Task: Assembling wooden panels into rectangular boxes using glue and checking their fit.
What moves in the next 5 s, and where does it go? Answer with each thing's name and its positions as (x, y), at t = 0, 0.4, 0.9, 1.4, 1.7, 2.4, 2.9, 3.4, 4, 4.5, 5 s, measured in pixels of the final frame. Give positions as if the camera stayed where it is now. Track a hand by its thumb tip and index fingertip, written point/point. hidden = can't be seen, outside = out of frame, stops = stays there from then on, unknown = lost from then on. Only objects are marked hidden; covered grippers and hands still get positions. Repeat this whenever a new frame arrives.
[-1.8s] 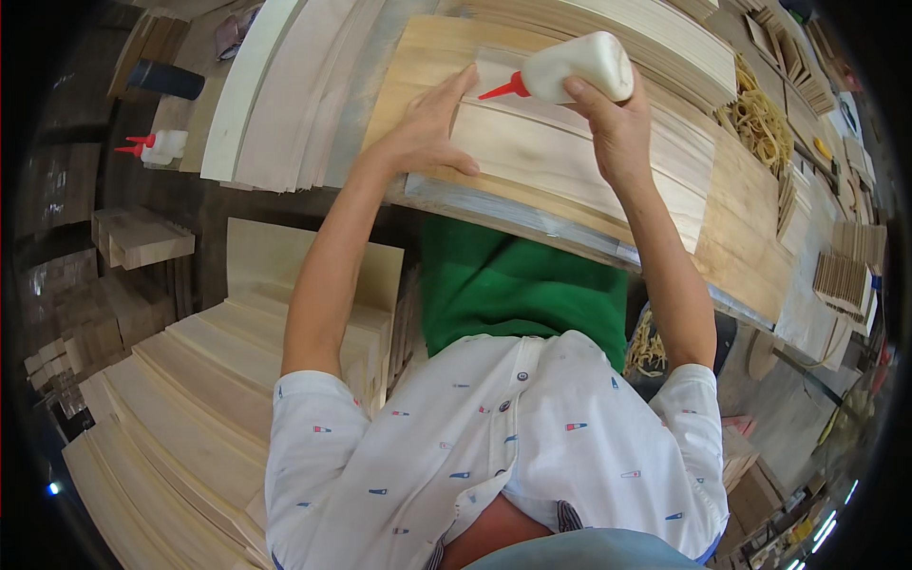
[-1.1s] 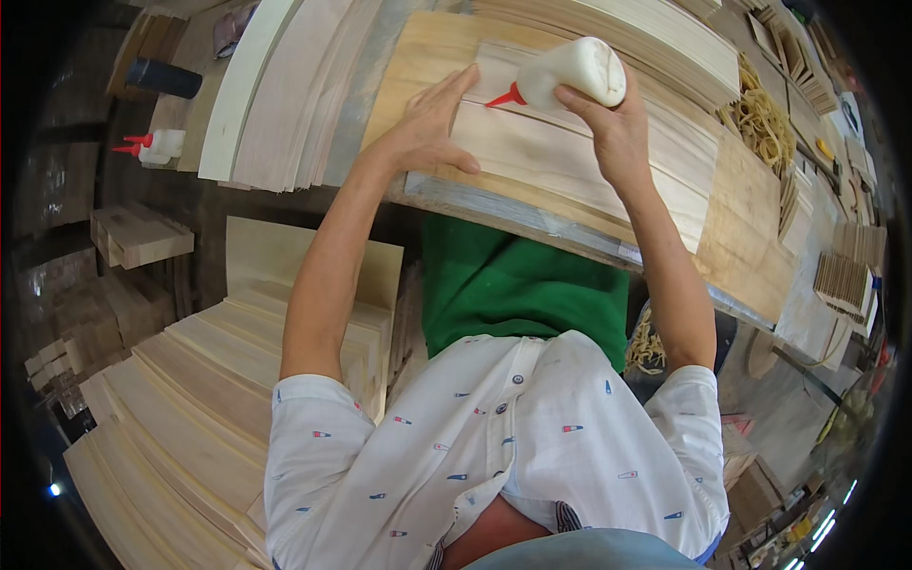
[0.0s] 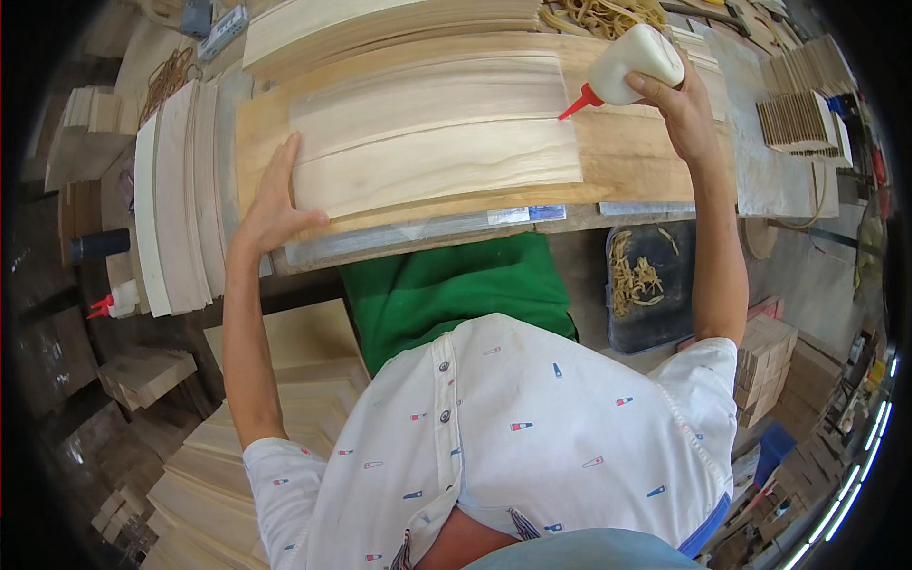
white glue bottle with red nozzle: (631, 67) (664, 89) (642, 75) (652, 105) (660, 133) (673, 187) (405, 58) (283, 133) (289, 69) (295, 31) outside
left hand: (320, 220)/(296, 137) (402, 208)/(398, 114) (413, 208)/(410, 113) (412, 204)/(410, 112) unknown
right hand: (634, 74)/(635, 40) (675, 93)/(671, 78) (651, 73)/(651, 67) (661, 106)/(665, 96) (668, 137)/(673, 123) (681, 200)/(687, 181) (377, 73)/(373, 42) (262, 169)/(257, 130) (270, 96)/(264, 64) (270, 55)/(271, 23) outside

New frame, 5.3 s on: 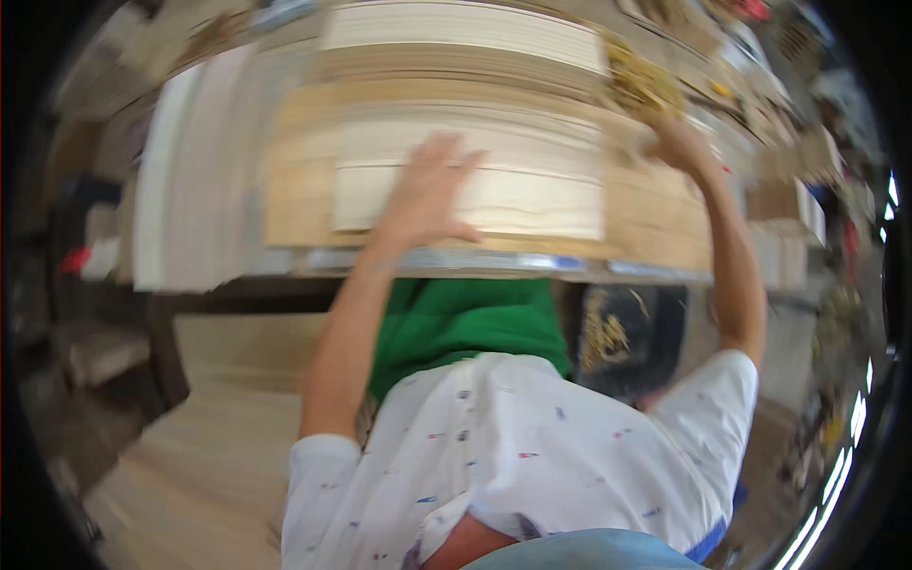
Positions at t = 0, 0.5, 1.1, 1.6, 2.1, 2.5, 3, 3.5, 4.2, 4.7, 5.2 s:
thin pinkish plywood bottom panel: (217, 157) (217, 157) (196, 136) (509, 166) (502, 161) (495, 157) (478, 153) (482, 158) (491, 156) (504, 161) (510, 166)
left hand: (472, 237)/(482, 152) (251, 149)/(210, 129) (194, 159)/(180, 146) (404, 144)/(412, 128) (455, 149)/(463, 138) (380, 143)/(387, 123) (349, 147)/(348, 130) (346, 151)/(347, 136) (342, 152)/(344, 140) (461, 161)/(467, 143) (466, 162)/(468, 152)
right hand: (651, 154)/(651, 128) (610, 165)/(608, 144) (606, 212)/(602, 192) (633, 179)/(640, 150) (618, 180)/(614, 169) (623, 174)/(618, 162) (620, 173)/(615, 161) (620, 178)/(616, 166) (620, 177)/(617, 164) (607, 183)/(605, 168) (693, 184)/(723, 188)

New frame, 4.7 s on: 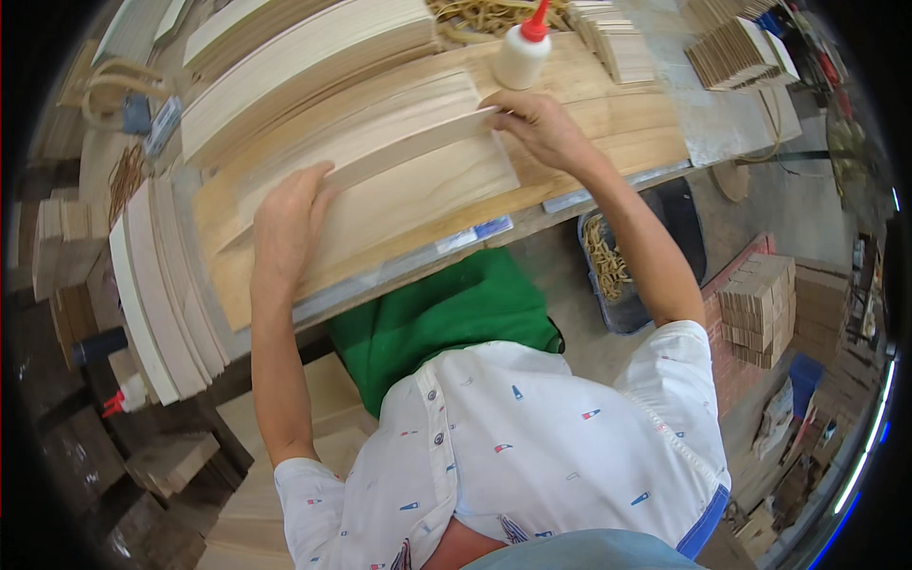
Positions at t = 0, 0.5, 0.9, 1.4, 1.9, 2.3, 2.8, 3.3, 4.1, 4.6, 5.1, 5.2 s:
long grooved wooden side panel: (363, 128) (363, 128) (363, 128) (363, 128) (363, 128) (363, 128) (363, 128) (363, 128) (363, 128) (363, 128) (417, 88) (392, 83)
thin pinkish plywood bottom panel: (363, 167) (371, 168) (362, 163) (358, 169) (361, 166) (364, 166) (326, 194) stops
small square wooden end piece: (630, 57) (634, 52) (600, 116) (522, 142) (515, 142) (515, 142) (515, 142) (516, 147) (521, 145) stops
small square wooden end piece: hidden hidden (620, 49) (620, 49) (620, 49) (622, 45) (579, 131) (209, 310) (234, 276) (233, 285) hidden hidden
left hand: (326, 190)/(322, 171) (328, 189)/(326, 180) (330, 178)/(326, 169) (334, 180)/(328, 171) (333, 182)/(329, 159) (343, 205)/(320, 151) (499, 243)/(480, 164) (225, 317)/(220, 312) (253, 284)/(235, 273) (213, 253)/(189, 222) (355, 126)/(359, 104) (352, 117)/(360, 100)
right hand: (497, 120)/(488, 106) (621, 68)/(659, 57) (620, 126)/(621, 110) (532, 155)/(546, 121) (578, 117)/(586, 90) (596, 62)/(642, 42) (557, 198)/(586, 103) (542, 115)/(536, 83) (537, 122)/(531, 90) (564, 110)/(559, 78) (624, 110)/(622, 85) (613, 102)/(610, 78)

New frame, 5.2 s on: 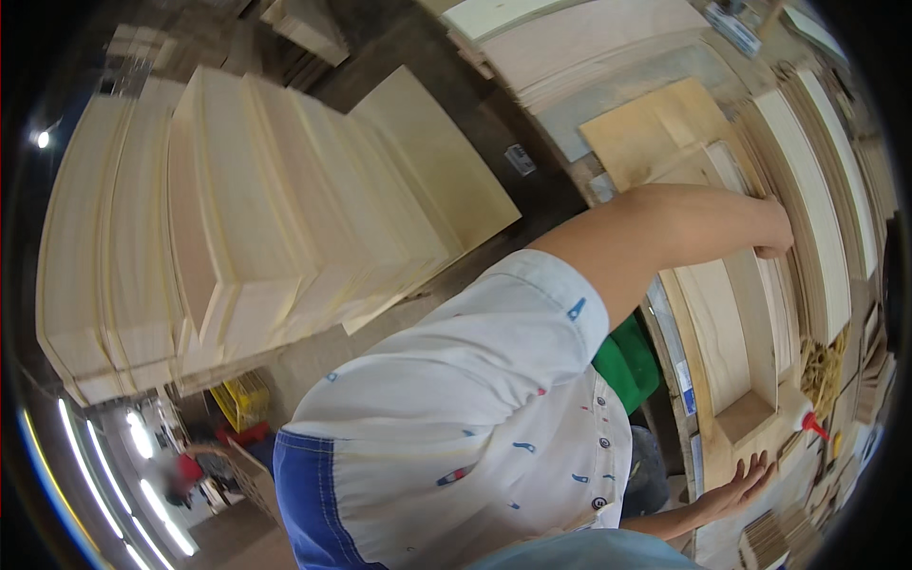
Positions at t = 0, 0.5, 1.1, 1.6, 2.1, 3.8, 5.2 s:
long grooved wooden side panel: (774, 278) (821, 258) (807, 248) (757, 337) (740, 319) (729, 276) (730, 301)
left hand: (752, 245)/(761, 247) (833, 251)/(842, 251) (800, 257)/(827, 234) (683, 249)/(777, 244) (661, 247)/(747, 232) (632, 201)/(698, 139) (644, 112)/(643, 118)
right hand: (764, 469)/(774, 459) (778, 498)/(789, 482) (729, 427)/(778, 334) (725, 434)/(792, 390) (727, 451)/(796, 415) (719, 444)/(780, 404) (767, 415)/(754, 390)

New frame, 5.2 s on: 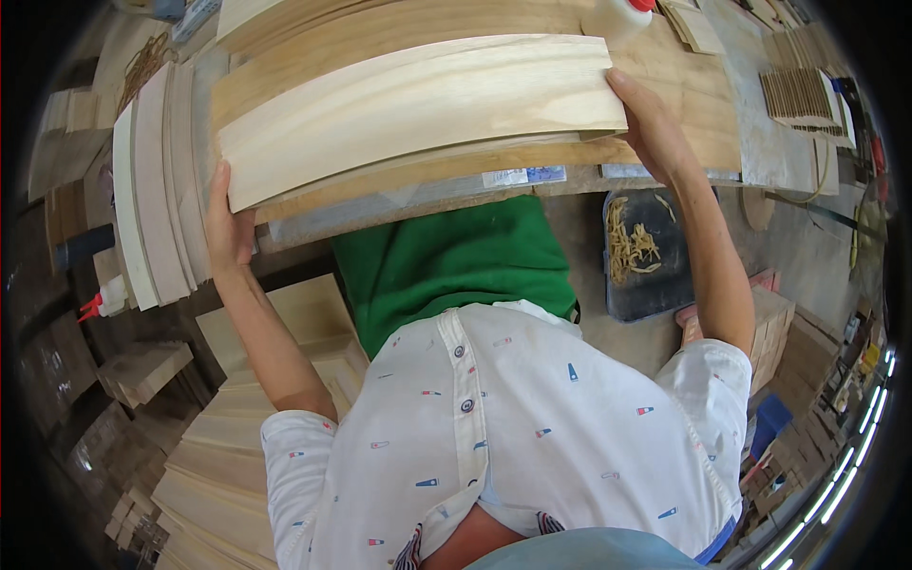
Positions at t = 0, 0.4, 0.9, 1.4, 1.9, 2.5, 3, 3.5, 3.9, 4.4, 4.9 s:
long grooved wooden side panel: (420, 104) (431, 164) (429, 142) (408, 139) (420, 145) (444, 139) (444, 139) (444, 139) (444, 139) (444, 139) (406, 138)
yellow rubber band: hidden hidden hidden hidden hidden hidden outside (631, 177) (454, 183) (399, 91) (407, 72)
left hand: (216, 166)/(236, 152) (235, 216)/(254, 196) (284, 193)/(239, 115) (271, 183)/(237, 103) (266, 183)/(246, 115) (190, 185)/(193, 151) (185, 215)/(176, 195) (596, 188)/(639, 101) (229, 220)/(212, 181) (239, 160)/(229, 118) (243, 133)/(251, 104)
right hand: (615, 72)/(585, 75) (637, 132)/(604, 117) (619, 145)/(612, 43) (635, 142)/(633, 32) (610, 143)/(608, 41) outside outside (625, 200)/(619, 173) (684, 124)/(671, 105) (637, 68)/(624, 38) (634, 51)/(616, 46)

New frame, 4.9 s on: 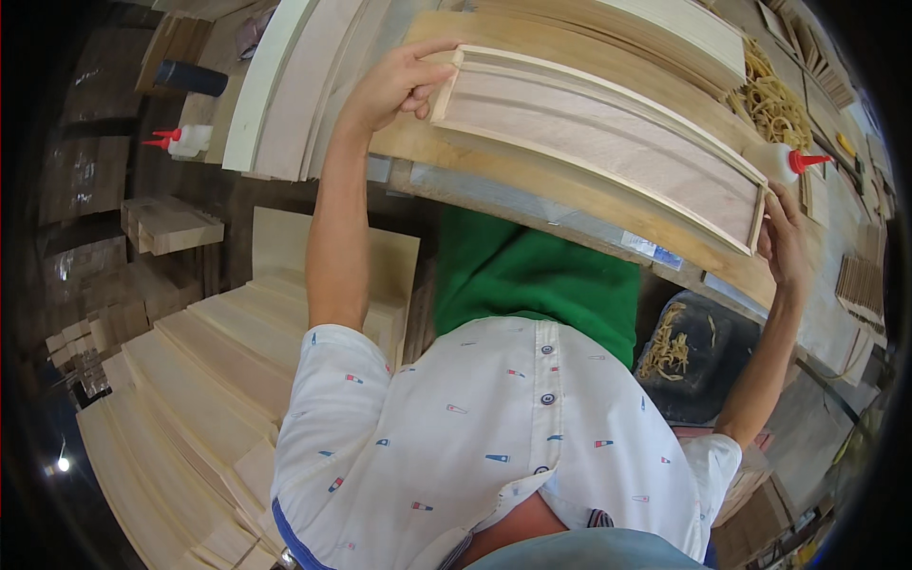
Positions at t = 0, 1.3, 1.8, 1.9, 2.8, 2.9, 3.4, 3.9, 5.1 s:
long grooved wooden side panel: (627, 94) (628, 97) (612, 178) (610, 177) (615, 195) (615, 195) (597, 179) (581, 176) (598, 183)
long grooved wooden side panel: (591, 168) (611, 180) (588, 257) (594, 244) (644, 120) (645, 118) (610, 101) (601, 104) (617, 109)
thin pinkish plywood bottom panel: (606, 135) (616, 140) (588, 234) (586, 234) (622, 160) (622, 160) (595, 144) (588, 140) (601, 148)
small square wooden end piece: (758, 218) (763, 220) (743, 299) (738, 305) (757, 216) (758, 215) (762, 193) (766, 178) (764, 183)
small square wooden end piece: (446, 85) (443, 85) (406, 170) (402, 170) (468, 95) (474, 98) (471, 83) (467, 76) (460, 96)
yellow rubber band: (613, 114) hidden (601, 209) (598, 213) hidden hidden hidden hidden hidden
left hand: (452, 70)/(462, 49) (434, 63)/(443, 59) (368, 123)/(400, 112) (367, 120)/(391, 111) (456, 101)/(446, 52) (438, 81)/(430, 44) (465, 203)/(467, 199) (616, 206)/(622, 175) (535, 189)/(555, 170)
right hand: (772, 195)/(760, 183) (771, 190)/(750, 183) (769, 255)/(730, 239) (763, 258)/(732, 242) (731, 268)/(774, 194) (762, 264)/(789, 199) (682, 229)/(680, 118) (698, 230)/(687, 108) (684, 217)/(690, 119)

